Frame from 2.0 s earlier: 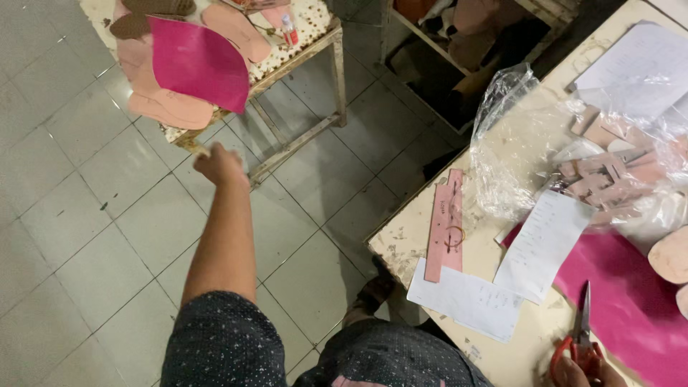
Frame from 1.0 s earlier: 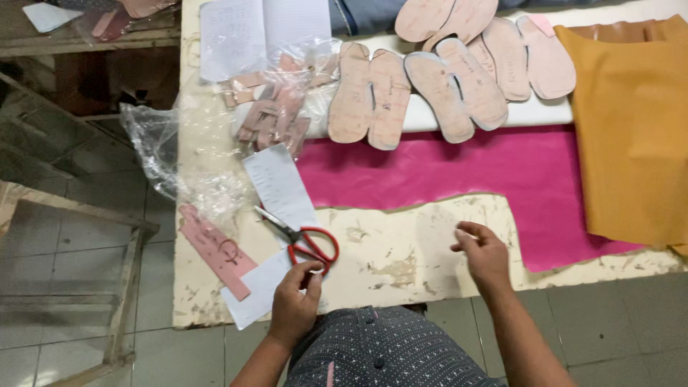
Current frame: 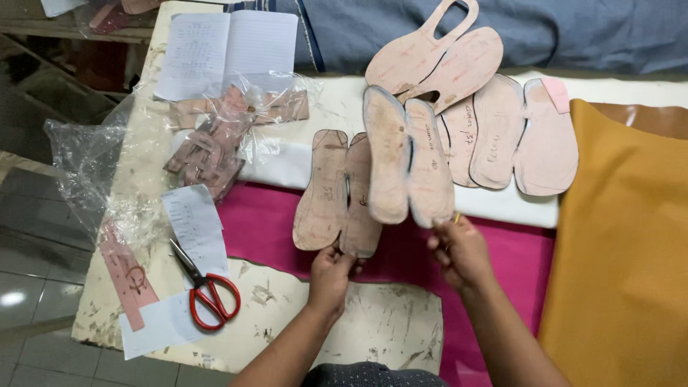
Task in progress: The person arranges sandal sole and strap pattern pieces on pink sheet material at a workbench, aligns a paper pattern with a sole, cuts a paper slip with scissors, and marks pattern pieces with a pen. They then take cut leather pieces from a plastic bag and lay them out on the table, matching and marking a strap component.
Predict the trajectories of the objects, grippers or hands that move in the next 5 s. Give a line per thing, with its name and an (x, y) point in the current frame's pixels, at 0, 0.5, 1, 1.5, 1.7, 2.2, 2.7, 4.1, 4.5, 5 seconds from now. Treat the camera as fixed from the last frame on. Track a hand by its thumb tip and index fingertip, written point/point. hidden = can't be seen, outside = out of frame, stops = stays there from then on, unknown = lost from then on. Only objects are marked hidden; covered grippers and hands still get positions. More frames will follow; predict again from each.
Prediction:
red-handled scissors: (201, 283) (201, 283) (201, 283) (201, 283) (201, 283) (201, 283) (201, 276) (222, 207) stops
creased white paper slip: (167, 325) (167, 325) (167, 325) (167, 325) (167, 325) (167, 325) (167, 325) (167, 325) (167, 325) (187, 316)
tan paired sole pattern: (340, 193) (350, 203) (360, 197) (344, 253) (362, 276) (409, 309) (443, 268) hidden hidden hidden
grey-edged paired sole pattern: (409, 159) (350, 186) (361, 180) (342, 181) (351, 190) (402, 308) (436, 266) (427, 249) (428, 250) (425, 279)
paired sole pattern with oval holes: (435, 62) (435, 62) (389, 80) (397, 213) (416, 217) (399, 305) (438, 273) (437, 264) (437, 266) (429, 289)
left hand: (353, 253)/(356, 245) (342, 246)/(356, 251) (351, 245)/(361, 248) (382, 282)/(391, 275) (386, 316)/(396, 304) (357, 318)/(349, 276) (257, 283)/(194, 283) (269, 212)/(224, 211) (293, 293)/(267, 277) (247, 322)/(212, 313)
right hand: (437, 219)/(439, 218) (459, 123)/(458, 122) (432, 121)/(426, 129) (432, 242)/(427, 234) (457, 255)/(455, 223) (443, 294)/(426, 281) (438, 279)/(433, 267) (432, 277)/(428, 267) (433, 280)/(430, 272) (424, 300)/(421, 284)

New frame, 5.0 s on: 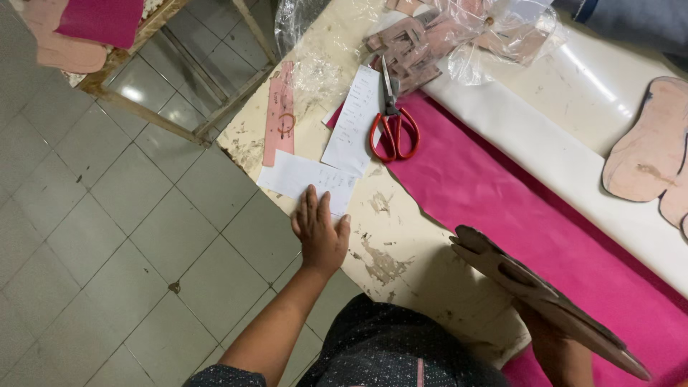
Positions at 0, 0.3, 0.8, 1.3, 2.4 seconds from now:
creased white paper slip: (307, 183) (336, 210) (341, 211) (349, 213) (418, 238)
grey-edged paired sole pattern: (543, 290) (545, 286) (554, 276) (555, 272) (569, 208)
paired sole pattern with oval holes: (546, 301) (542, 308) (555, 305) (559, 299) (579, 239)
left hand: (346, 219)/(324, 193) (385, 251)/(358, 219) (346, 225)/(331, 188) (344, 227)/(333, 201) (414, 230)/(408, 226)
right hand: (519, 306)/(524, 291) (514, 309)/(520, 292) (511, 307)/(520, 281) (509, 309)/(513, 288) (544, 302)/(549, 289)

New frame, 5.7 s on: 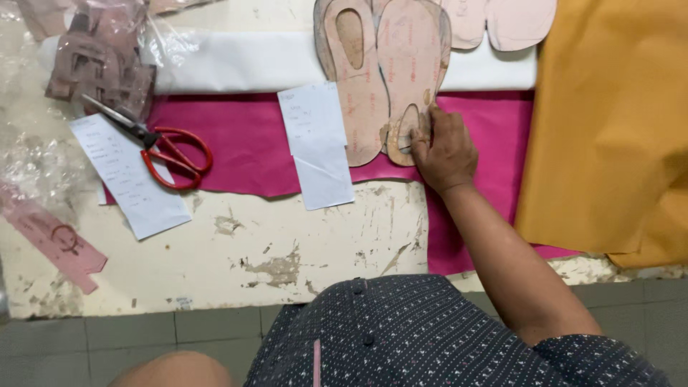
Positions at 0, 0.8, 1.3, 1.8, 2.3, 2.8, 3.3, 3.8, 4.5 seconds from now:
right hand: (414, 135)/(433, 108) (414, 134)/(432, 108) (414, 133)/(435, 104) (415, 133)/(436, 103) (413, 131)/(434, 101) (515, 207)/(549, 190) (563, 223)/(566, 202) (577, 239)/(589, 212) (572, 236)/(583, 211)

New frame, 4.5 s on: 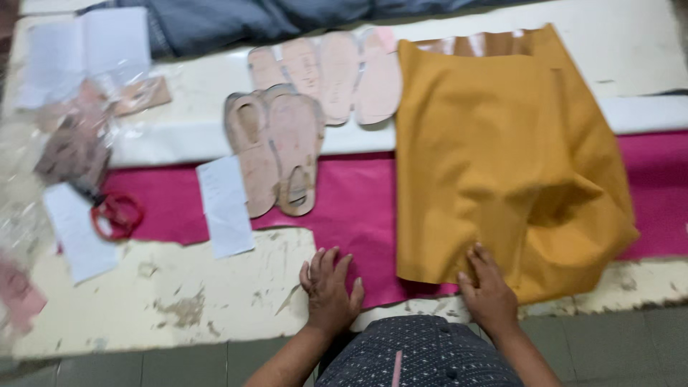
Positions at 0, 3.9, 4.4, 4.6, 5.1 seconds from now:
left hand: (361, 284)/(350, 257) outside outside/(680, 318) outside outside
right hand: (462, 276)/(471, 253) outside outside/(682, 202) (648, 199)/(640, 196) (626, 148)/(609, 144)

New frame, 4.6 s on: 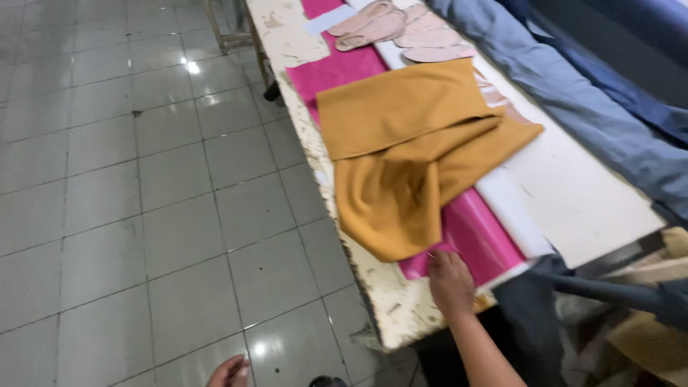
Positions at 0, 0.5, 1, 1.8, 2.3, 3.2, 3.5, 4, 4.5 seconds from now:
creased white paper slip: (329, 19) (329, 19) (329, 19) (329, 19) (328, 24) (300, 27) stops
grey-edged paired sole pattern: hidden hidden hidden (371, 4) (371, 4) (371, 4) (380, 23) outside outside
paired sole pattern with oval holes: (368, 26) (368, 26) (368, 26) (368, 26) (368, 26) (370, 38) (375, 54) (324, 9) outside
paired sole pattern with pink tape: (433, 45) (433, 45) (433, 45) (433, 45) (433, 45) (433, 45) (433, 45) (433, 45) (440, 61)
left hand: (251, 346)/(244, 333) (219, 277)/(216, 273) (211, 191)/(204, 194) (226, 61)/(229, 63) (272, 21)/(278, 17) (278, 19)/(287, 18) (280, 22)/(287, 22) outside/(297, 13) (279, 15)/(289, 24)
right hand: (434, 260)/(434, 253) (456, 193)/(457, 192) (315, 107)/(317, 105) (328, 59)/(347, 62) (317, 63)/(333, 62) (347, 72)/(367, 84) (367, 78)/(380, 94) (327, 41)/(328, 49) (426, 85)/(441, 101)

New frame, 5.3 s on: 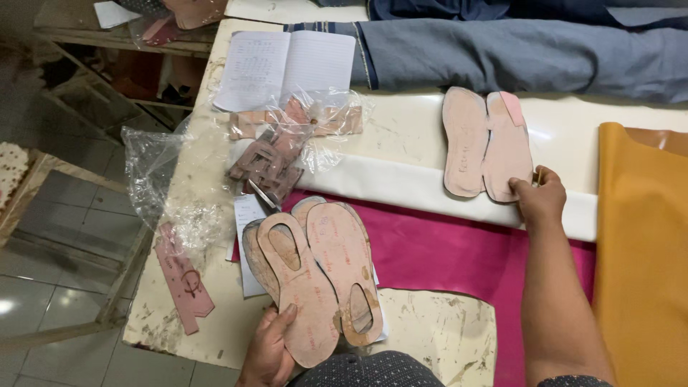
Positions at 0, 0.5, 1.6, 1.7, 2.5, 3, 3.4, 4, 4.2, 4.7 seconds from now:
red-handled scissors: (267, 199) (267, 199) (267, 199) (267, 199) (325, 219) (368, 226) stops
grey-edged paired sole pattern: (301, 249) (286, 237) hidden hidden hidden hidden hidden hidden hidden hidden
paired sole pattern with oval holes: (318, 279) (307, 268) hidden hidden hidden hidden hidden hidden hidden hidden
paired sole pattern with pink tape: (487, 145) (378, 217) (336, 82) stops
pink strap pattern strips: (183, 279) (183, 279) (183, 279) (183, 279) (183, 279) (169, 276) (153, 280) (196, 308) (202, 307) (195, 305)
thin gold pen: hidden hidden (415, 319) (399, 301) hidden hidden hidden (253, 328) (259, 328) (223, 296)
left hand: (290, 308)/(301, 294) (294, 287)/(310, 273) (180, 193)/(130, 187) (178, 218)/(144, 216) (162, 233)/(148, 229) (184, 271)/(164, 262) (198, 300)/(190, 290) (221, 287)/(194, 265) (220, 285)/(193, 255) (199, 275)/(187, 267)
right hand: (514, 178)/(540, 165) (429, 262)/(423, 252) (395, 325)/(407, 310) (379, 312)/(392, 290) (347, 251)/(360, 233) (326, 256)/(330, 243) (223, 319)/(207, 292) (258, 328)/(251, 312) (262, 325)/(256, 313) (226, 306)/(227, 286)

